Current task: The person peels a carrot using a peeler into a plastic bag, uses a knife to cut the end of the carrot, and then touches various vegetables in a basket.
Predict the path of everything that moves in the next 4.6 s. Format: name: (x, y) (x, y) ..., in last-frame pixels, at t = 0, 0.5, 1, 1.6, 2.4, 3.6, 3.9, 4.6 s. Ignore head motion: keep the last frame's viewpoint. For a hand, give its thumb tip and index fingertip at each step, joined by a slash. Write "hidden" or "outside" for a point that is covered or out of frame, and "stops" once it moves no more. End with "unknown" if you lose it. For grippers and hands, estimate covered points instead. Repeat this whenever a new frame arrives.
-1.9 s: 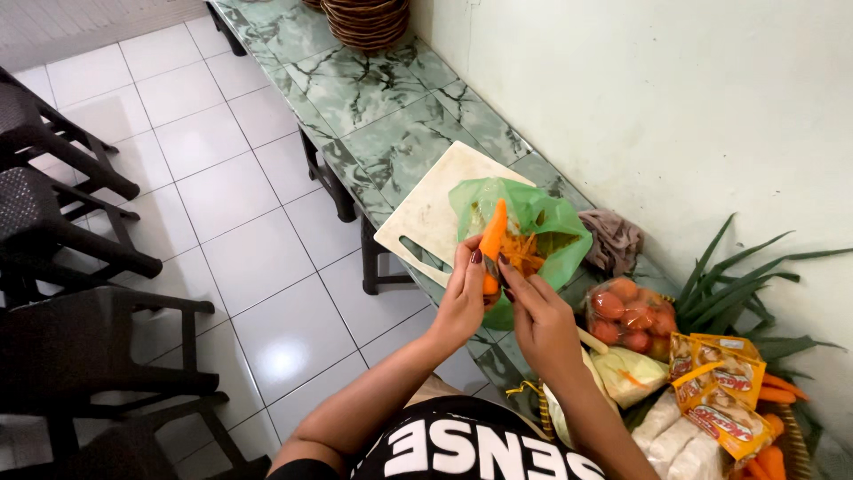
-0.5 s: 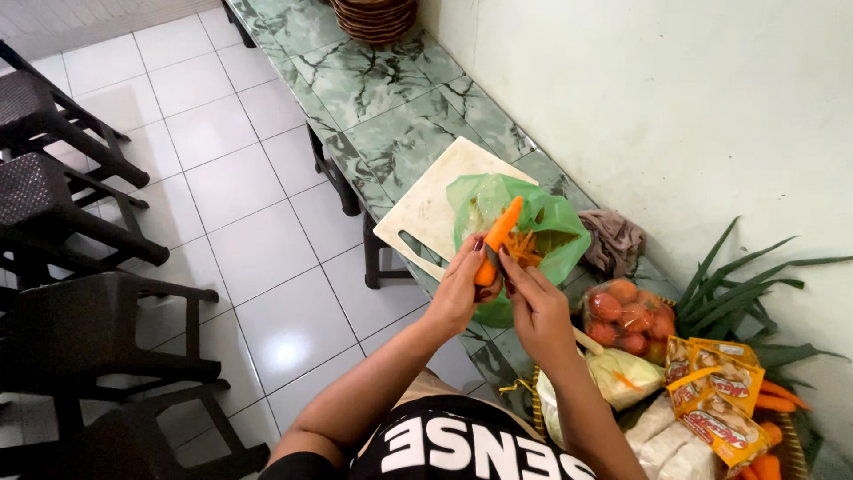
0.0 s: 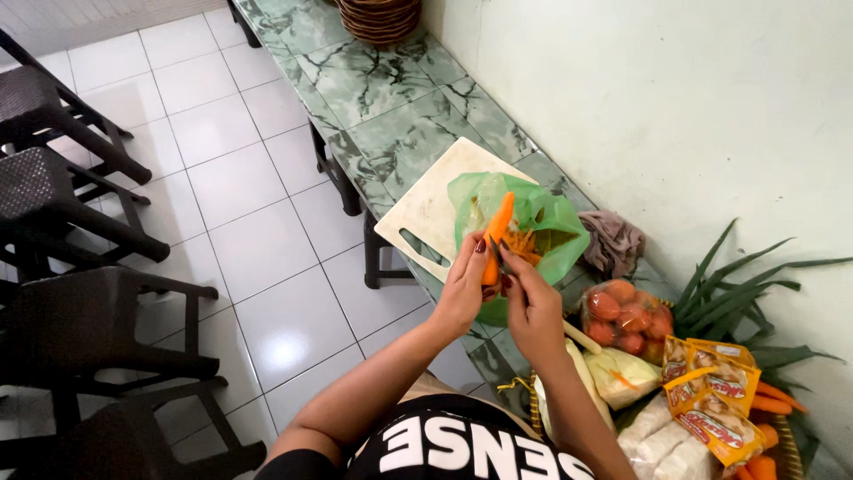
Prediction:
small knife: (497, 255) (525, 249) (507, 260) (545, 240) (519, 239) (515, 237) (532, 230) (559, 248)
left hand: (483, 248)/(496, 238) (477, 240)/(496, 253) (482, 242)/(497, 253) (483, 243)/(501, 254) (478, 251)/(499, 232) (488, 253)/(495, 227) (495, 260)/(502, 235) (500, 269)/(493, 235)
right hand: (513, 280)/(506, 251) (531, 270)/(524, 237) (525, 282)/(511, 244) (543, 256)/(544, 227) (531, 261)/(526, 220) (527, 265)/(520, 227) (540, 254)/(535, 216) (547, 246)/(554, 250)

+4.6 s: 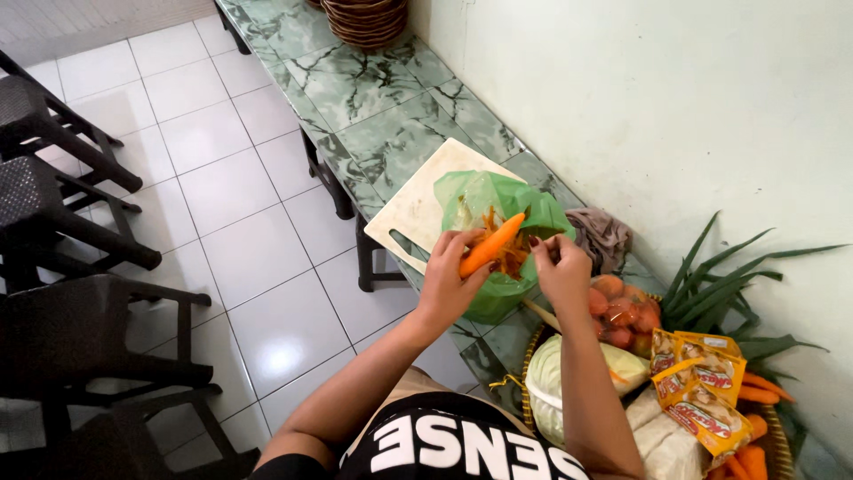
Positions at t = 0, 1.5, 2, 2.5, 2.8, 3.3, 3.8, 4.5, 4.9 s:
peeled carrot: (492, 244) (488, 229) (481, 231) (484, 249) (476, 247) (472, 229) (470, 227) (472, 229) (475, 237)
small knife: (546, 244) (488, 268) (483, 257) (489, 240) (521, 224) (474, 269) (471, 269) (474, 263) (477, 251)
left hand: (489, 265)/(481, 231) (471, 238)/(487, 217) (466, 239)/(481, 221) (469, 251)/(485, 235) (460, 244)/(474, 257) (455, 232)/(471, 224) (456, 231)/(470, 226) (457, 231)/(471, 227) (462, 234)/(477, 240)
right hand: (535, 242)/(542, 246) (504, 290)/(495, 257) (500, 279)/(491, 244) (504, 262)/(495, 229) (532, 246)/(521, 205) (492, 292)/(477, 257) (495, 294)/(477, 258) (496, 288)/(479, 251) (498, 277)/(484, 239)

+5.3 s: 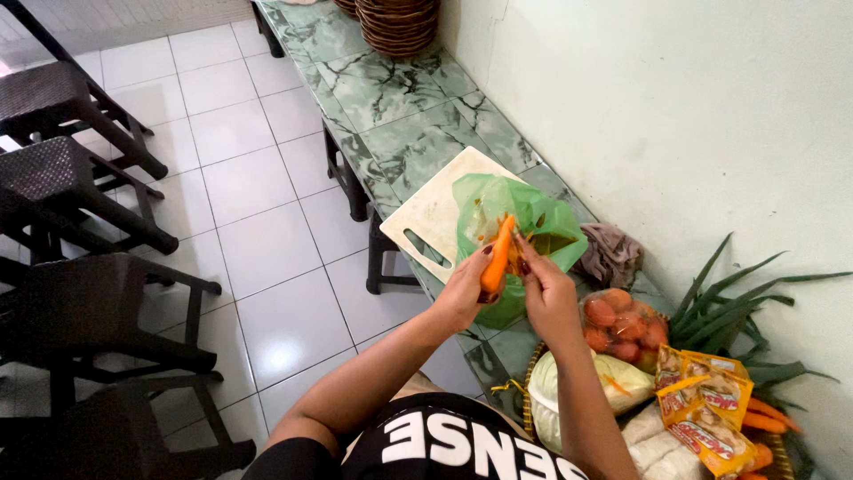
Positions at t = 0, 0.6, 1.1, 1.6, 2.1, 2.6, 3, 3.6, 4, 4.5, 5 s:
peeled carrot: (498, 255) (487, 232) (493, 237) (500, 256) (502, 249) (498, 250) (504, 263) (490, 241) (506, 256) (512, 275) (515, 273)
small knife: (518, 249) (489, 270) (493, 262) (518, 257) (507, 261) (504, 264) (521, 252) (543, 256) (556, 260) (526, 263) (528, 257)
left hand: (489, 251)/(504, 255) (470, 241)/(482, 220) (479, 245)/(488, 226) (485, 257)/(504, 240) (483, 252)/(503, 237) (483, 249)/(503, 238) (490, 257)/(512, 254) (485, 246)/(497, 236) (509, 278)/(507, 253) (506, 278)/(519, 249) (508, 275)/(519, 248)
right hand: (531, 273)/(522, 235) (507, 298)/(492, 258) (514, 291)/(501, 251) (528, 279)/(522, 241) (523, 291)/(513, 249) (522, 294)/(512, 252) (534, 277)/(528, 235) (536, 272)/(548, 238) (550, 261)/(548, 248) (543, 289)/(535, 251) (543, 282)/(536, 244)

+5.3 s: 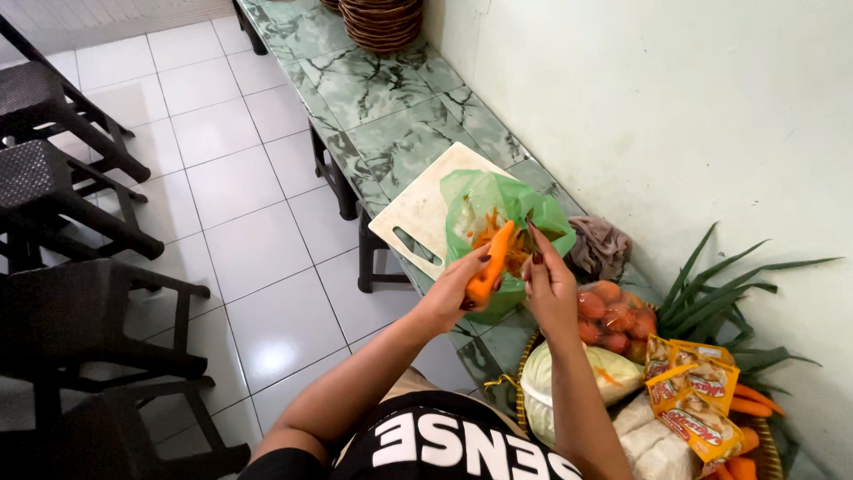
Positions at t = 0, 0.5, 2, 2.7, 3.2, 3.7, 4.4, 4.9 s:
peeled carrot: (492, 263) (508, 298) outside outside (753, 469) stops
long thin carrot: hidden hidden hidden (743, 463) (781, 469) (562, 318) (478, 279) (461, 275)
small knife: (532, 243) (557, 280) hidden hidden outside (638, 410) (496, 293) (473, 295)
left hand: (481, 262)/(501, 246) (502, 301)/(515, 275) (564, 350)/(578, 356) (543, 345)/(561, 348) (543, 345)/(558, 348) (541, 284)/(565, 295) (481, 297)/(490, 270) (460, 294)/(472, 264)
right hand: (534, 261)/(533, 227) (539, 278)/(541, 271) outside (728, 477)/outside (822, 479)/(847, 479) (581, 375)/(596, 371) (509, 310)/(502, 266) (491, 313)/(479, 264)

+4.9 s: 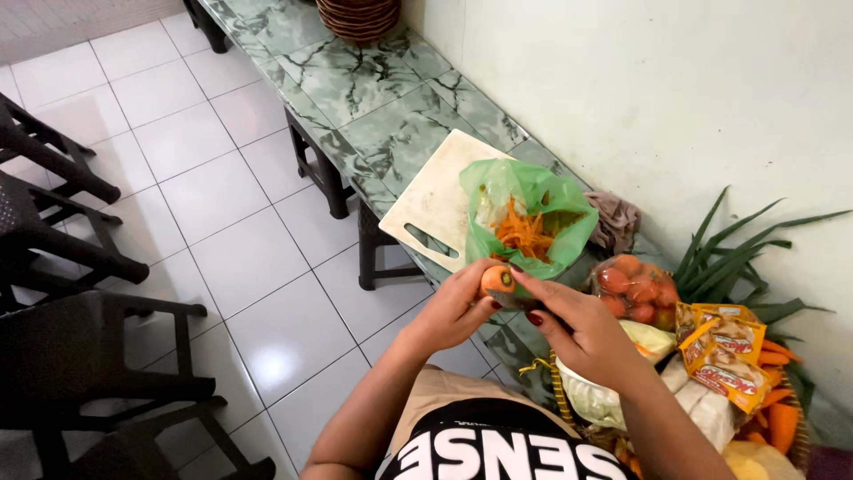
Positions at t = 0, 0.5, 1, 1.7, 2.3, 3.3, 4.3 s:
long thin carrot: (496, 281) (508, 277) (530, 273) (536, 264) (481, 220) (487, 231) (467, 271)
small knife: (514, 301) (535, 290) (574, 278) (579, 257) (577, 230) (578, 231) (665, 261)
left hand: (498, 300)/(506, 268) (512, 297)/(514, 269) (532, 293)/(533, 268) (542, 284)/(531, 266) (476, 205)/(480, 182) (434, 223)/(461, 225) (432, 245)/(443, 240)
right hand: (535, 317)/(516, 269) (537, 306)/(524, 264) (554, 296)/(546, 254) (560, 278)/(551, 254) (561, 242)/(552, 217) (544, 240)/(540, 223) (649, 280)/(655, 264)

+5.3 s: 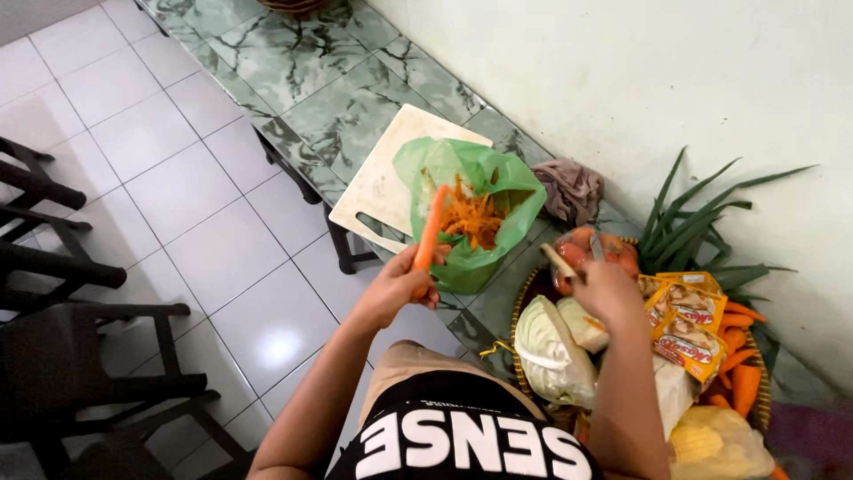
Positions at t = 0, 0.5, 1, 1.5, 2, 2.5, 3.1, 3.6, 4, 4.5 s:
long thin carrot: (431, 231) (441, 237) (453, 220) (455, 232) (439, 215) (441, 210) (440, 206) (444, 204) (440, 202) (448, 211)
small knife: (597, 251) (595, 289) stops
cream vegetable peeler: (558, 261) (533, 214) (459, 243) (461, 236) (457, 251) (447, 258) (451, 255) (453, 253) (447, 244) (455, 198)
left hand: (431, 280)/(441, 260) (427, 257)/(452, 249) (446, 261)/(458, 229) (443, 272)/(461, 220) (427, 230)/(446, 206) (430, 218)/(445, 195) (432, 219)/(443, 194) (433, 215)/(446, 193) (429, 213)/(445, 192) (436, 218)/(452, 200)
right hand: (573, 280)/(578, 276) (541, 238)/(534, 222) (487, 260)/(479, 237) (493, 251)/(485, 227) (486, 267)/(479, 246) (479, 270)/(471, 249) (485, 268)/(478, 243) (484, 265)/(478, 241) (480, 254)/(473, 233) (481, 210)/(476, 192)

